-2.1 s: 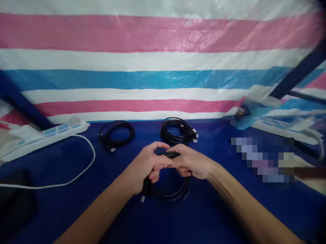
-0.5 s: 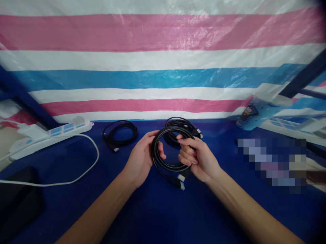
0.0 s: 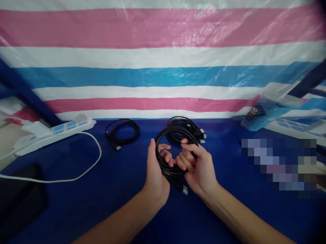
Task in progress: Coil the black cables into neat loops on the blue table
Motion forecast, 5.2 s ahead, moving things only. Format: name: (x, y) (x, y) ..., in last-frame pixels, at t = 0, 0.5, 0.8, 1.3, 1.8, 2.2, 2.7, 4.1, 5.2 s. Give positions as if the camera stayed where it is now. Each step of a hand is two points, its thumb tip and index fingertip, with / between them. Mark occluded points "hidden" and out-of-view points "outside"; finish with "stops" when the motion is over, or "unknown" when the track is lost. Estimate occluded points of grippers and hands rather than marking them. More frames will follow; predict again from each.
black HDMI cable: (176, 152) (175, 148) (176, 152) (185, 133) (181, 128) (183, 129) (181, 132) stops
black HDMI cable: (123, 133) (123, 133) (123, 133) (123, 133) (123, 133) (123, 133) (117, 131) (149, 162) (148, 167)
left hand: (151, 138)/(166, 147) (172, 151)/(170, 154) (169, 153)/(167, 147) (181, 125)/(178, 127) (181, 122)/(177, 118) (179, 118)/(174, 116) (142, 135)/(139, 130) (137, 133)/(146, 136) (140, 144)/(137, 135)
right hand: (182, 145)/(182, 143) (180, 145)/(179, 143) (179, 139)/(178, 133) (186, 120)/(186, 123) (183, 122)/(185, 119) (188, 122)/(189, 116) (185, 131)/(185, 121) (161, 148)/(159, 146) (152, 192)/(143, 161)

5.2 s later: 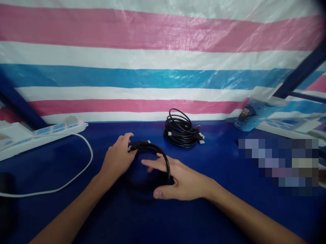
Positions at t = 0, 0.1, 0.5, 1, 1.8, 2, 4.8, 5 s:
black HDMI cable: (147, 169) (146, 168) (157, 166) (162, 159) (152, 168) (149, 166) (173, 101) (165, 100)
left hand: (137, 145)/(134, 136) (134, 145)/(130, 140) (143, 145)/(142, 140) (146, 148)/(139, 130) (127, 143)/(126, 139) (126, 141)/(129, 139) (150, 75)/(151, 87) (152, 79)/(152, 82)
right hand: (153, 198)/(141, 163) (150, 203)/(138, 168) (147, 198)/(144, 193) (157, 171)/(145, 165) (190, 135)/(181, 141) (173, 154)/(162, 149) (193, 21)/(178, 82) (155, 80)/(156, 83)

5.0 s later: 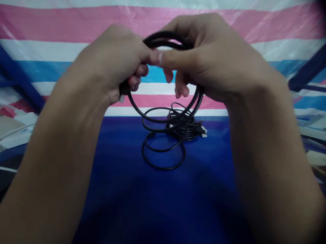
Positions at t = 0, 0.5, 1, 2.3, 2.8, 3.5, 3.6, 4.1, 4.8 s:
black HDMI cable: (166, 85) (172, 82) (164, 69) (141, 61) (139, 51) (157, 69) (157, 71) (169, 90) (164, 97)
left hand: (151, 58)/(151, 60) (167, 36)/(169, 45) (153, 16)/(141, 40) unknown
right hand: (152, 51)/(154, 58) (169, 31)/(190, 63) (180, 21)/(175, 43) (166, 26)/(158, 40) (178, 6)/(168, 25) (164, 43)/(167, 55) (167, 35)/(167, 54) (163, 59)/(183, 71) (160, 88)/(158, 78)

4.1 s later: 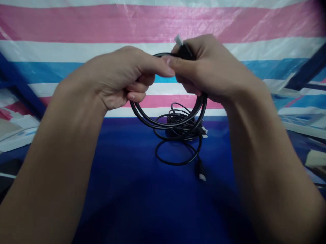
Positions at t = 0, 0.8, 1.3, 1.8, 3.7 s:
black HDMI cable: (168, 94) (163, 101) (177, 115) (166, 76) (129, 46)
left hand: (169, 71)/(161, 68) (173, 56)/(162, 69) (168, 88)/(157, 104) (155, 39)/(149, 47) (102, 53)/(84, 53)
right hand: (162, 62)/(183, 75) (159, 91)/(157, 81) (165, 101)/(167, 109) (166, 51)/(172, 60) outside/(167, 7)

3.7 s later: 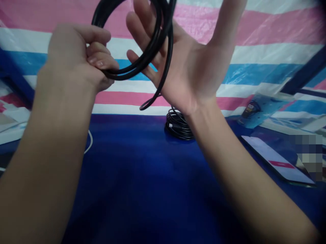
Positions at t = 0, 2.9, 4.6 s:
black HDMI cable: (132, 37) (149, 42) (223, 94)
left hand: (104, 44)/(85, 43) outside/(112, 20) (161, 107)/(162, 84)
right hand: outside outside (220, 82)/(230, 92)

